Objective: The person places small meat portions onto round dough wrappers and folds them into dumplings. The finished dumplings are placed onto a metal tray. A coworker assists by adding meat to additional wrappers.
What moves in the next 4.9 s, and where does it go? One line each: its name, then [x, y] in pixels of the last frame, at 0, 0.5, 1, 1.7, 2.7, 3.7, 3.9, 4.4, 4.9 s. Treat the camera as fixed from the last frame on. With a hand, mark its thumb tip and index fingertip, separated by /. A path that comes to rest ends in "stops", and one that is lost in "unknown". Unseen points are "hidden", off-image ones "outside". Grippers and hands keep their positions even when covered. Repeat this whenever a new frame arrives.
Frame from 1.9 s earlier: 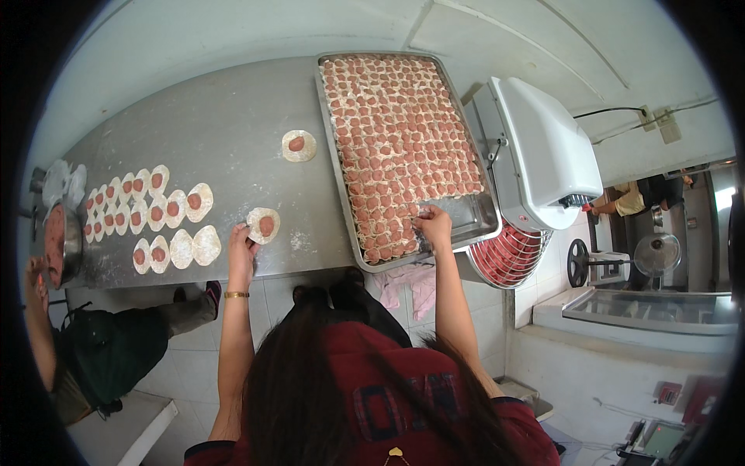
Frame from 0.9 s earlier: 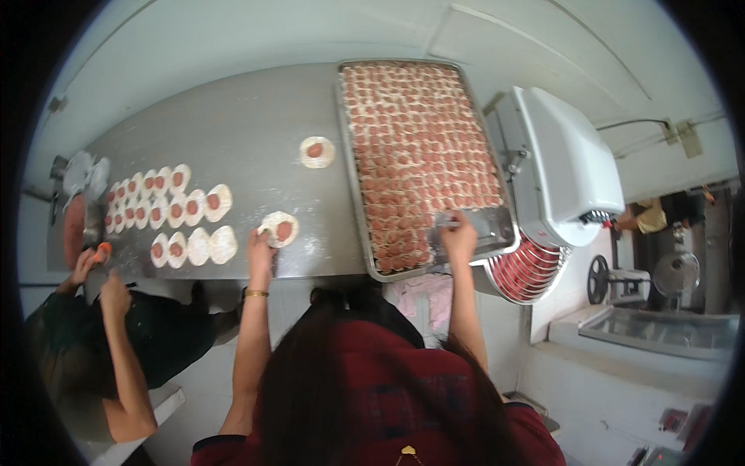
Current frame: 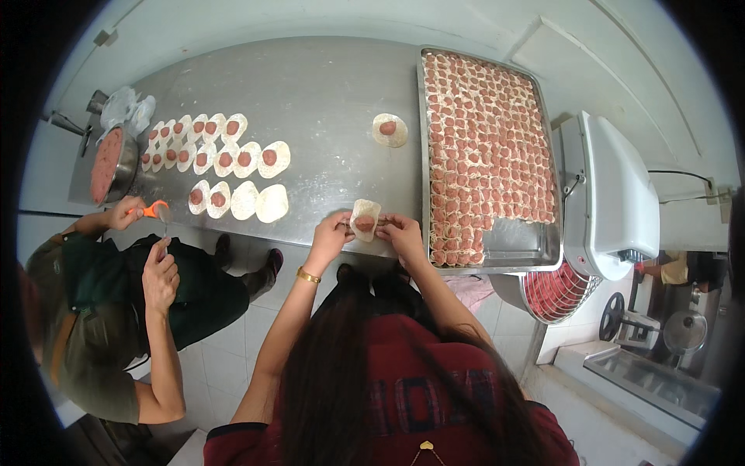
round dumpling wrapper with meat: [364, 221] [364, 216] [369, 216] [376, 234] [376, 232] [376, 228] [376, 226] [376, 224] [412, 219]
left hand: [346, 223]/[354, 215] [353, 222]/[355, 218] [361, 226]/[360, 215] [373, 242]/[369, 226] [376, 239]/[372, 230] [376, 234]/[373, 222] [373, 233]/[372, 222] [370, 229]/[371, 219] [349, 165]/[347, 157]
right hand: [380, 225]/[377, 217] [382, 224]/[383, 208] [383, 229]/[382, 214] [392, 236]/[384, 223] [391, 238]/[384, 223] [387, 233]/[380, 220] [390, 229]/[384, 219] [385, 232]/[381, 214] [414, 229]/[415, 215]

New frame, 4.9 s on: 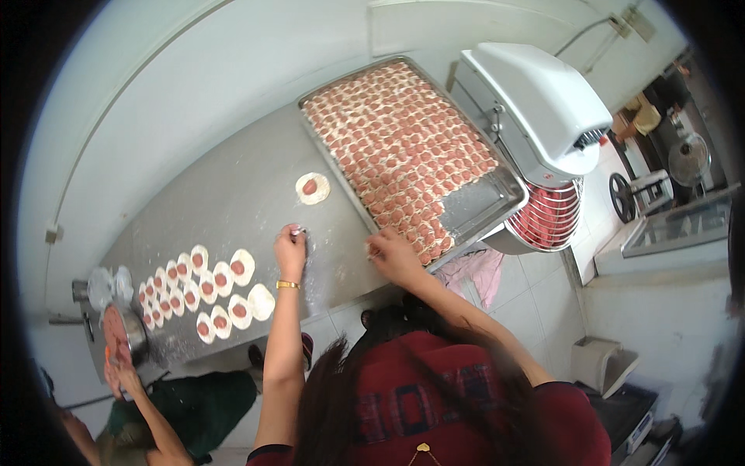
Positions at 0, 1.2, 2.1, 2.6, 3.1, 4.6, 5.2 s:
round dumpling wrapper with meat: [372, 248] [443, 207] stops
round dumpling wrapper with meat: [312, 188] [309, 212] [327, 259] [338, 269] [332, 267] [347, 280] [348, 280]
left hand: [303, 235]/[297, 230] [296, 227]/[292, 228] [315, 259]/[318, 249] [331, 272]/[332, 262] [329, 272]/[328, 267] [359, 283]/[351, 278] [358, 283]/[350, 276]
right hand: [380, 254]/[373, 243] [445, 211]/[445, 195] [344, 249]/[341, 249] [355, 265]/[350, 258] [352, 268]/[347, 255] [365, 274]/[356, 269] [364, 275]/[357, 271]

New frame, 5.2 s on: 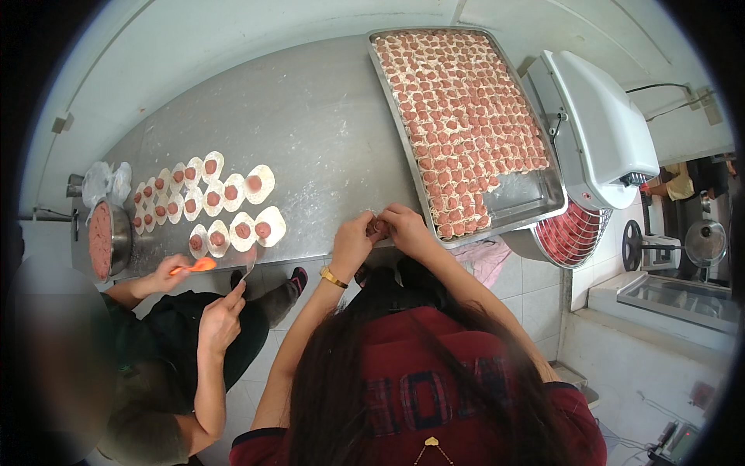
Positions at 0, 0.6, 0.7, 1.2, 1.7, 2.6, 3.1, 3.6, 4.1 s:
round dumpling wrapper with meat: [377, 227] [382, 224] [380, 224] [398, 210] [501, 184] [496, 188] [489, 195] [513, 188] hidden
left hand: [379, 234]/[374, 224] [378, 232]/[375, 221] [378, 231]/[375, 218] [360, 231]/[353, 222] [356, 228]/[347, 221] [354, 234]/[348, 226] [354, 234]/[347, 227] [290, 220]/[286, 219] [257, 200]/[253, 202]
right hand: [389, 228]/[384, 221] [395, 225]/[386, 213] [394, 226]/[384, 213] [407, 215]/[399, 201] [500, 191]/[506, 180] [496, 196]/[499, 186] [489, 200]/[488, 192] [513, 191]/[514, 182] [456, 204]/[454, 192]

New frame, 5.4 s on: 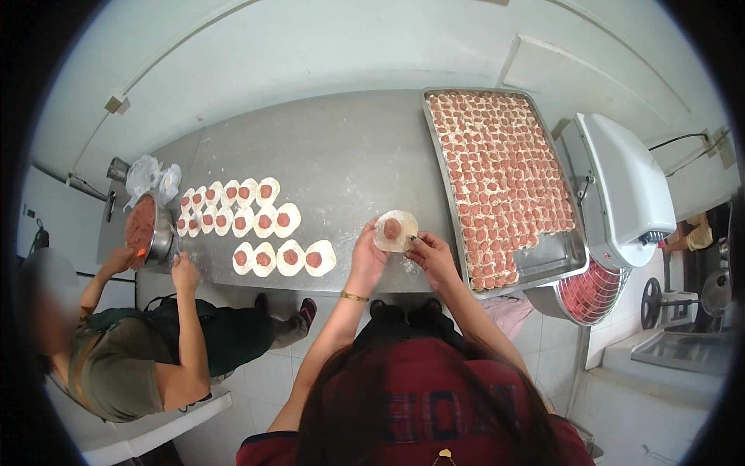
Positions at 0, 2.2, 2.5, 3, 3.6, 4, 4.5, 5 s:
round dumpling wrapper with meat: [395, 231] [410, 271] [410, 268] [413, 266] [413, 269] [414, 266] [412, 267] [554, 249]
left hand: [374, 230]/[380, 218] [406, 278]/[401, 264] [411, 277]/[407, 266] [410, 276]/[405, 266] [413, 277]/[407, 266] [412, 275]/[407, 266] [369, 275]/[367, 267] [308, 279]/[302, 279]
right hand: [413, 240]/[408, 236] [424, 274]/[420, 262] [426, 271]/[420, 258] [430, 268]/[422, 256] [425, 269]/[418, 260] [424, 268]/[420, 260] [418, 276]/[409, 261] [546, 254]/[553, 244]

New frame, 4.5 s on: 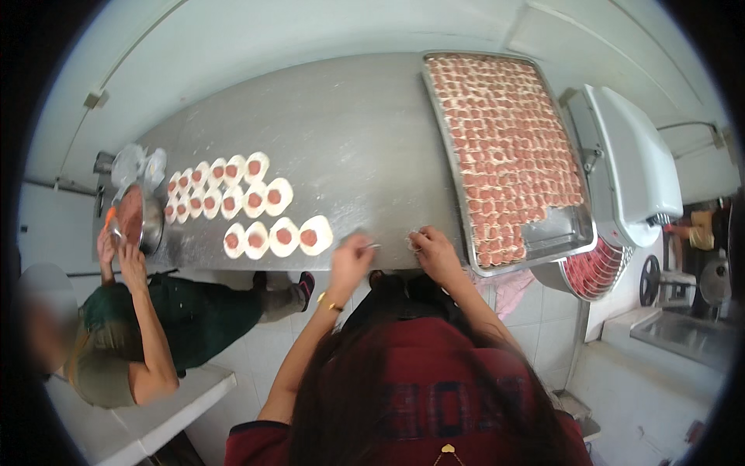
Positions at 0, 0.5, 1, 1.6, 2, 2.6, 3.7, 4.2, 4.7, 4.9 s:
round dumpling wrapper with meat: [414, 241] [557, 225] [541, 214] hidden hidden hidden hidden hidden hidden hidden
round dumpling wrapper with meat: [314, 235] [311, 234] [307, 233] [300, 235] [327, 230] [384, 220] [395, 228] [397, 225] [405, 230] [408, 229]
left hand: [369, 250]/[366, 242] [304, 257]/[297, 258] [300, 253]/[294, 255] [290, 245]/[290, 247] [300, 223]/[303, 217] [362, 224]/[367, 209] [383, 231]/[387, 221] [377, 228]/[379, 224] [388, 232]/[389, 230] [392, 233]/[392, 231]
right hand: [420, 251]/[411, 235] [552, 228]/[561, 218] [539, 221]/[546, 208] [536, 223]/[547, 210] [489, 214]/[493, 195] [398, 218]/[391, 215] [408, 234]/[405, 223] [415, 242]/[412, 222] [420, 244]/[415, 226] [420, 240]/[416, 228]

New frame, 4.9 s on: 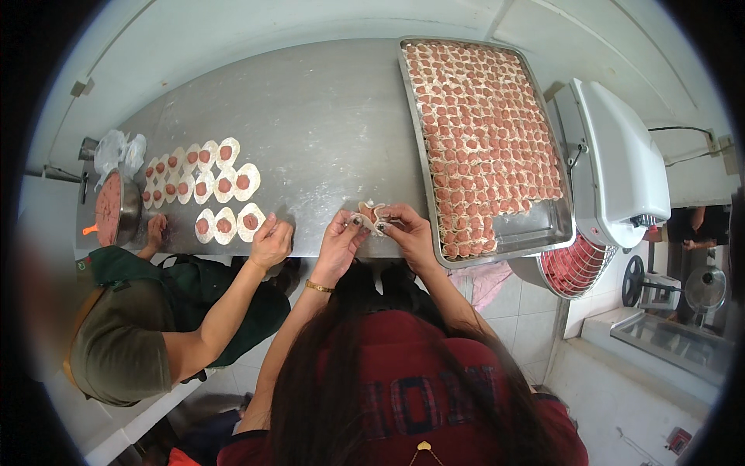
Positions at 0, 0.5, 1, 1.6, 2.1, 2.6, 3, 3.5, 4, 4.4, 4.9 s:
round dumpling wrapper with meat: [369, 217] [368, 217] [379, 234] [380, 232] [378, 233] [378, 231] [380, 232] [379, 233] [376, 232] [379, 234] [379, 239]
left hand: [356, 220]/[356, 218] [357, 228]/[354, 222] [367, 242]/[363, 233] [369, 246]/[367, 238] [366, 240]/[366, 224] [366, 237]/[365, 229] [366, 237]/[366, 230] [364, 238]/[363, 232] [354, 238]/[358, 224] [361, 239]/[364, 229] [367, 246]/[366, 239]
right hand: [384, 228]/[381, 216] [382, 230]/[382, 216] [396, 237]/[396, 221] [397, 243]/[397, 229] [393, 241]/[390, 231] [390, 240]/[390, 228] [394, 232]/[391, 225] [398, 234]/[392, 222] [398, 243]/[392, 222] [392, 246]/[393, 225] [394, 252]/[391, 231]

